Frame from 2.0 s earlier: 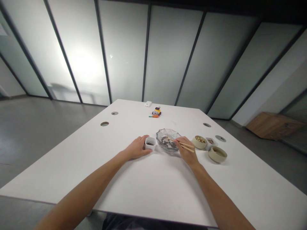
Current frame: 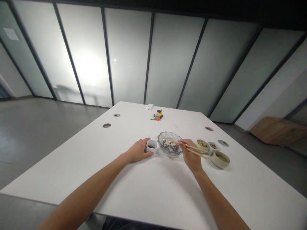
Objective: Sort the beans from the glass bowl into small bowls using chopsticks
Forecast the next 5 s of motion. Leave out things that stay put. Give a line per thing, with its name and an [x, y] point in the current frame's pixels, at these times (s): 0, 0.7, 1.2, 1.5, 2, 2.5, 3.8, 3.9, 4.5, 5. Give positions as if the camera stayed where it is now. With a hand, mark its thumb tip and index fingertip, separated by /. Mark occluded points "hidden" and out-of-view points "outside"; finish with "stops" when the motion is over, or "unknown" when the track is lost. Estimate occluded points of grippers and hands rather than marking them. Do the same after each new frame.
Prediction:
right hand: [180, 142]/[177, 144] [178, 143]/[175, 146] [177, 144]/[175, 146] [180, 143]/[177, 145] [180, 142]/[178, 145] [180, 142]/[178, 145] [185, 141]/[183, 147] [184, 142]/[183, 147] [186, 140]/[182, 145] [184, 142]/[180, 147]

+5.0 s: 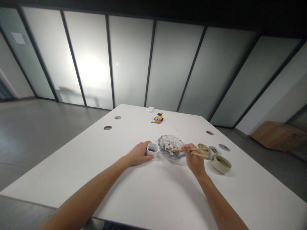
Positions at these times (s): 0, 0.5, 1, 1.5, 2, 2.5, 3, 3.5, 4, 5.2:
pair of wooden chopsticks: [188, 151] [186, 152] [183, 153] [184, 153] [182, 153] [184, 154] [180, 153] [185, 153] [181, 153] [182, 153]
right hand: [184, 146]/[181, 150] [181, 147]/[178, 151] [176, 149]/[173, 152] [176, 149]/[174, 151] [175, 149]/[173, 153] [176, 149]/[173, 151] [174, 150]/[172, 153] [178, 148]/[175, 149] [174, 150]/[173, 151] [175, 149]/[174, 151]

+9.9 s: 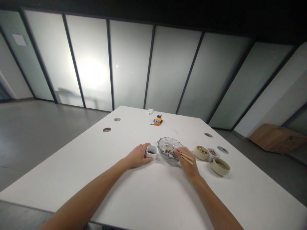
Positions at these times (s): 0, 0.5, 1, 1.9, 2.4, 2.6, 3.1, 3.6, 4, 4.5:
right hand: [175, 151]/[173, 153] [175, 151]/[174, 153] [173, 153]/[171, 155] [175, 151]/[173, 154] [177, 151]/[175, 153] [177, 150]/[175, 153] [178, 150]/[176, 153] [181, 148]/[178, 151] [180, 149]/[177, 151] [178, 150]/[176, 153]

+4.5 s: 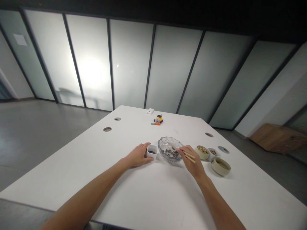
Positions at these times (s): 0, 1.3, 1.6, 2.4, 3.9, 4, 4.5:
pair of wooden chopsticks: [184, 153] [186, 153] [186, 153] [186, 153] [190, 152] stops
right hand: [179, 150]/[177, 153] [180, 149]/[178, 153] [180, 149]/[178, 151] [179, 150]/[177, 152] [184, 149]/[183, 152] stops

